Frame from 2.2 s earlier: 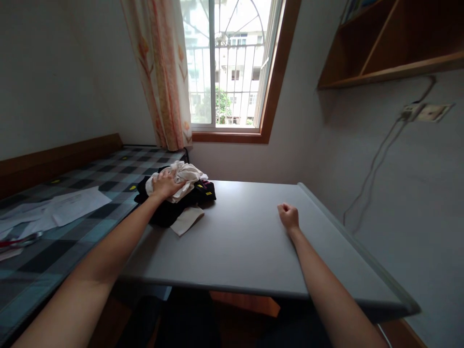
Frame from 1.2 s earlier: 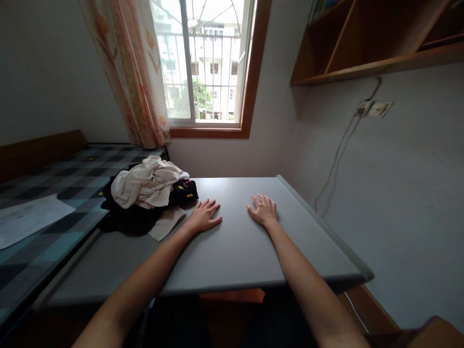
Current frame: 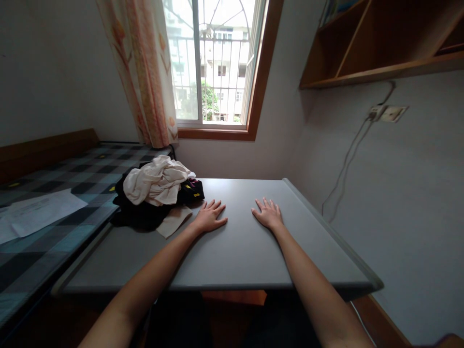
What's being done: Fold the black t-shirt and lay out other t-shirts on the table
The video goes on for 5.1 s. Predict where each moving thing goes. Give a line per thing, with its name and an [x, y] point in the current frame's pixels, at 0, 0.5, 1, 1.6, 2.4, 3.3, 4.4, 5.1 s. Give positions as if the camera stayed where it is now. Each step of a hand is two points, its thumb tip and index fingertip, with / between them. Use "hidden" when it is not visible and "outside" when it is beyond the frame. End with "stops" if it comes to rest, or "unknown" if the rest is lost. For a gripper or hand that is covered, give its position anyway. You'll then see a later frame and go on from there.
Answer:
white t-shirt: [158, 181] [158, 181] [160, 179] [233, 211] [233, 214] [233, 218] [231, 222] [231, 222]
left hand: [227, 220]/[226, 207] [206, 188]/[206, 179] [173, 175]/[165, 171] [233, 203]/[232, 194] [215, 197]/[217, 194] [211, 201]/[216, 196] [223, 217]/[235, 211] [225, 214]/[236, 208]

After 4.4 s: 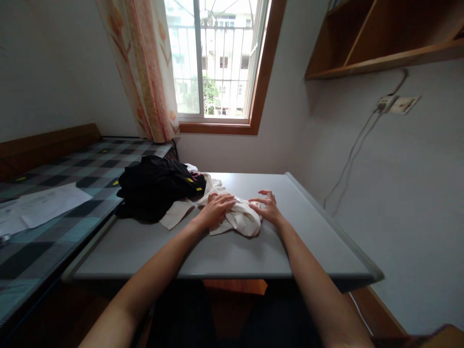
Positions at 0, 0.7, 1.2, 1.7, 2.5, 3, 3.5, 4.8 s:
left hand: [225, 209]/[237, 204] [228, 207]/[238, 201] [221, 199]/[220, 198] [218, 198]/[214, 198] [216, 189]/[213, 189] [216, 189]/[214, 184] [212, 188]/[212, 187] [210, 192]/[210, 191]
right hand: [249, 205]/[249, 201] [247, 205]/[246, 204] [254, 205]/[254, 205] [254, 202]/[255, 204] [264, 193]/[264, 193] [264, 192]/[265, 193] [262, 196]/[263, 196] [259, 203]/[257, 199]

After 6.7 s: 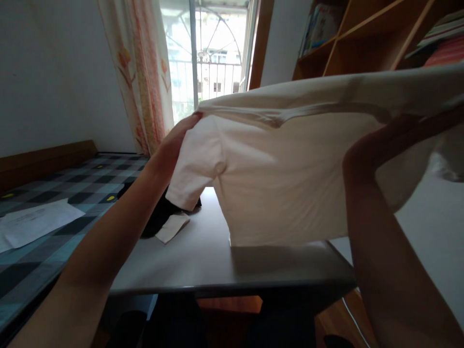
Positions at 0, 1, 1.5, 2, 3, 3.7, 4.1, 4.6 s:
white t-shirt: [290, 169] [261, 249] [258, 248] [258, 248] [264, 243] stops
left hand: [200, 118]/[212, 124] [226, 212]/[230, 209] [228, 195]/[227, 196] [226, 205]/[225, 204] [208, 200]/[208, 196] [243, 210]/[238, 200] [241, 205]/[236, 197] [240, 204]/[235, 196]
right hand: [401, 119]/[404, 83] [274, 200]/[273, 200] [269, 194]/[270, 191] [257, 206]/[258, 199] [262, 202]/[265, 197] [258, 203]/[265, 198] unknown

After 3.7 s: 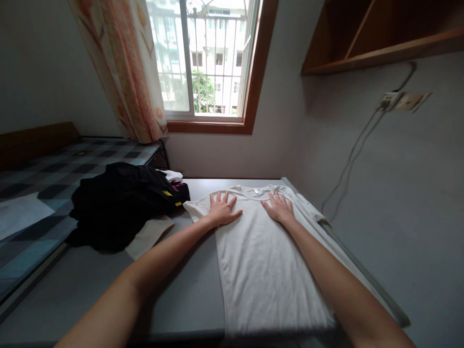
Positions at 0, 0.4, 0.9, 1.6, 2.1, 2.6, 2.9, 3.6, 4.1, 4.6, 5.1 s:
white t-shirt: [268, 255] [266, 253] [269, 252] [274, 250] [273, 249] [272, 249] [272, 249] [266, 248] [263, 245] hidden hidden
left hand: [242, 212]/[236, 198] [239, 204]/[233, 192] stops

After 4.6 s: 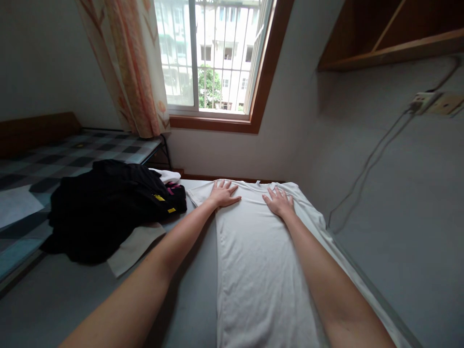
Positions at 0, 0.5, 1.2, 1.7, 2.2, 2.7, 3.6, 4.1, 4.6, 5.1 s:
white t-shirt: hidden hidden [260, 250] [258, 247] [254, 245] [254, 245] [267, 272] [268, 277] [270, 281] [271, 283]

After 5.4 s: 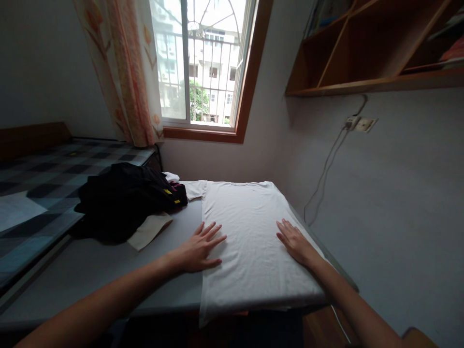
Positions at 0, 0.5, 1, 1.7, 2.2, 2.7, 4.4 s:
black t-shirt with yellow print: [133, 194] [133, 194] [133, 194] [133, 194] [134, 192] [168, 176] [208, 231]
left hand: [221, 263]/[228, 239] [215, 249]/[219, 231] [215, 249]/[219, 230] [203, 226]/[206, 217] [153, 195]/[151, 177] [172, 157]/[173, 151] [185, 215]/[185, 206]
right hand: [278, 233]/[277, 223] [246, 208]/[249, 202] [274, 214]/[272, 211] [235, 203]/[232, 201] [235, 205]/[232, 202] [225, 206]/[224, 202] [252, 199]/[258, 189]

